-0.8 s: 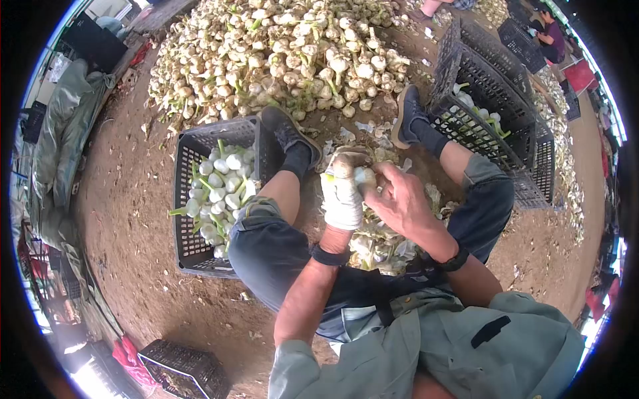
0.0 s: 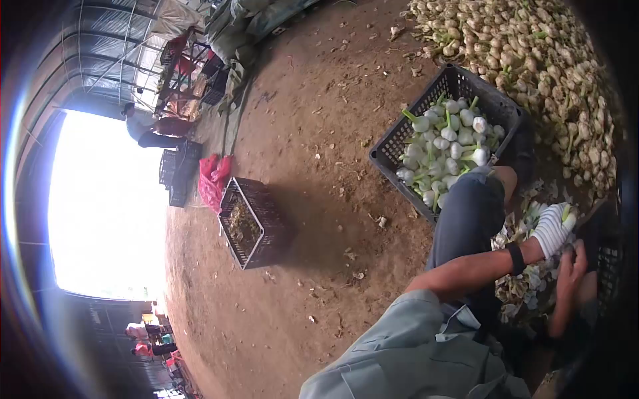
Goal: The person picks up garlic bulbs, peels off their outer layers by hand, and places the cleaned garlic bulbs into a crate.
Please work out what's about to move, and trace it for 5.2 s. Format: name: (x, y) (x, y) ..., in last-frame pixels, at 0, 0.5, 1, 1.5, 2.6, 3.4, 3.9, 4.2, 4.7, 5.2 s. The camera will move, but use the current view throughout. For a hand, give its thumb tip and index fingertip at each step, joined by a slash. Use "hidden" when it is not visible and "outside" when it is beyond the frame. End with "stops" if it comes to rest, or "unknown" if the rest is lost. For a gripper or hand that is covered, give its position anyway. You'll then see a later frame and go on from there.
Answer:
white garlic bulb with green stem: (567, 233) (564, 239) (572, 222) (572, 239) (583, 251) hidden hidden hidden hidden hidden
unpeeled garlic bulb with dry stalk: hidden hidden hidden hidden hidden (594, 155) (580, 184) (563, 203) (563, 220) (579, 234)
left hand: (572, 212)/(568, 214) (570, 217)/(569, 211) (575, 189)/(576, 203) (577, 209)/(575, 218) (576, 265)/(583, 228) (582, 227)/(581, 220) (577, 233)/(575, 229) (576, 234)/(576, 230) (573, 223)/(571, 220) (579, 234)/(580, 215)
right hand: (569, 247)/(574, 237) (578, 242)/(577, 240) (578, 255)/(578, 250) (578, 243)/(581, 241) (594, 251)/(584, 241) (593, 159)/(601, 155) (582, 194)/(591, 198) (570, 201)/(575, 199) (567, 229)/(569, 231) (593, 237)/(593, 232)

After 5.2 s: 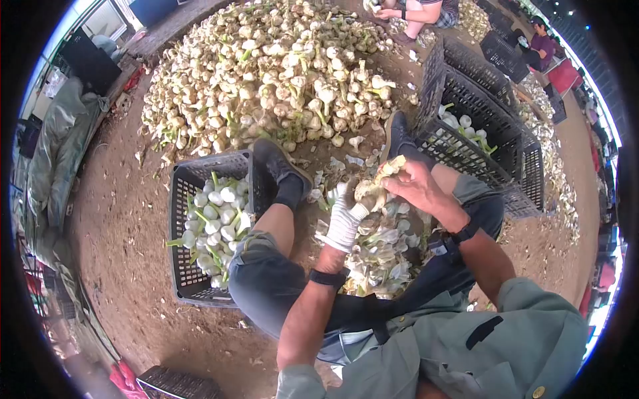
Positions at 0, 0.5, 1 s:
left hand: (368, 193)/(360, 174) (390, 210)/(364, 182) (361, 190)/(362, 183)
right hand: (385, 179)/(382, 173) (391, 187)/(388, 183) (392, 182)/(386, 188)

